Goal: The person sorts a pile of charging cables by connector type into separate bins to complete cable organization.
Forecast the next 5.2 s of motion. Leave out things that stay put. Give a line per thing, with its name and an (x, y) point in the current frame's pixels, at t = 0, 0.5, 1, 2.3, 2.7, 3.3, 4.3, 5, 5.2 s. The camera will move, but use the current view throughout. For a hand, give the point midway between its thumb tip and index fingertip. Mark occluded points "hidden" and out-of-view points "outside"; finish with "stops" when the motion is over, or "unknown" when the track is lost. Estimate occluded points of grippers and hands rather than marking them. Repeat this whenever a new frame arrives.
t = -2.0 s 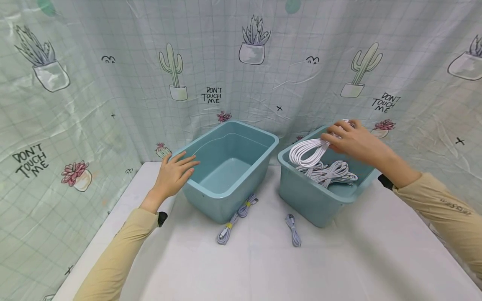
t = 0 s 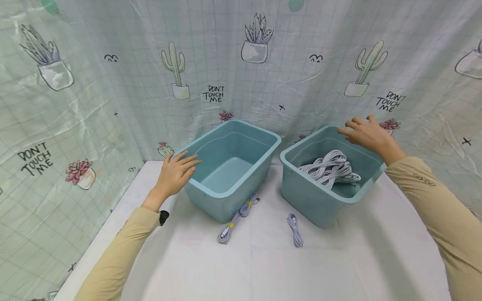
small purple bundled cable: (294, 230) (294, 230) (294, 230) (294, 230) (294, 230) (294, 230) (292, 235) (280, 226) (277, 223)
right hand: (342, 137) (340, 137) (336, 149) (302, 209) (298, 230) (297, 234) (293, 233) (283, 221) (281, 217)

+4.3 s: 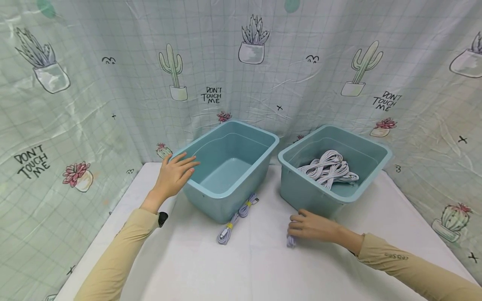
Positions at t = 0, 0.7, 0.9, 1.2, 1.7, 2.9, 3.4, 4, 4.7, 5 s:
small purple bundled cable: (291, 235) (279, 226) (276, 223) (272, 210) (269, 196) (254, 159) (240, 148) (227, 145) (219, 142) (225, 148)
right hand: (292, 233) (282, 221) (280, 217) (277, 208) (272, 193) (259, 156) (243, 144) (228, 141) (220, 138) (223, 136)

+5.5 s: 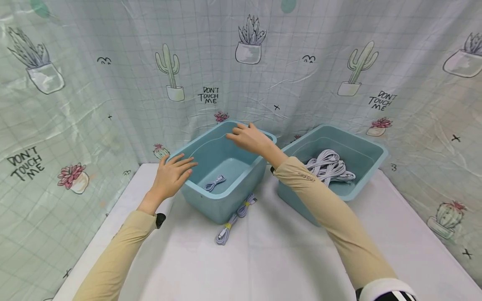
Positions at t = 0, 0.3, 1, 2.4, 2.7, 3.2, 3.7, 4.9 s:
purple cable with yellow tie: (246, 206) (246, 206) (246, 206) (245, 208) (246, 211) (248, 210) (251, 200) (251, 155)
right hand: (229, 140) (237, 145) (255, 185) (245, 211) (245, 213) (247, 212) (252, 201) (252, 155)

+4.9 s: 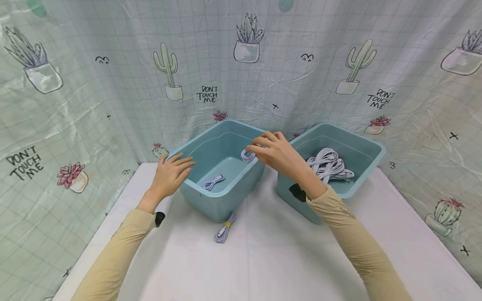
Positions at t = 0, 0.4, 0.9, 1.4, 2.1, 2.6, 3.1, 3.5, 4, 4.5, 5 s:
purple cable with yellow tie: (249, 154) (241, 139) (230, 132) (224, 127) (228, 167) stops
right hand: (251, 153) (240, 138) (230, 130) (223, 125) (225, 135) (237, 147) (251, 172) (250, 195) (238, 215) (229, 228) (225, 233)

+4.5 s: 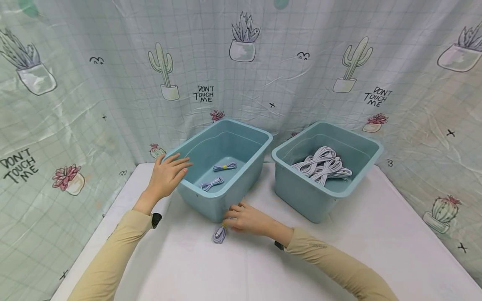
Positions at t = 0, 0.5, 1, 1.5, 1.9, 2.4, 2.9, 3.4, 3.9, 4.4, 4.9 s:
purple cable with yellow tie: (223, 227) (223, 228) (222, 231) (225, 231) (232, 224) (244, 207) (250, 185) (245, 162) (236, 140) (227, 128) (217, 122)
right hand: (226, 227) (223, 232) (221, 231) (227, 230) (234, 223) (246, 207) (254, 186) (249, 161) (238, 138) (228, 125) (218, 120)

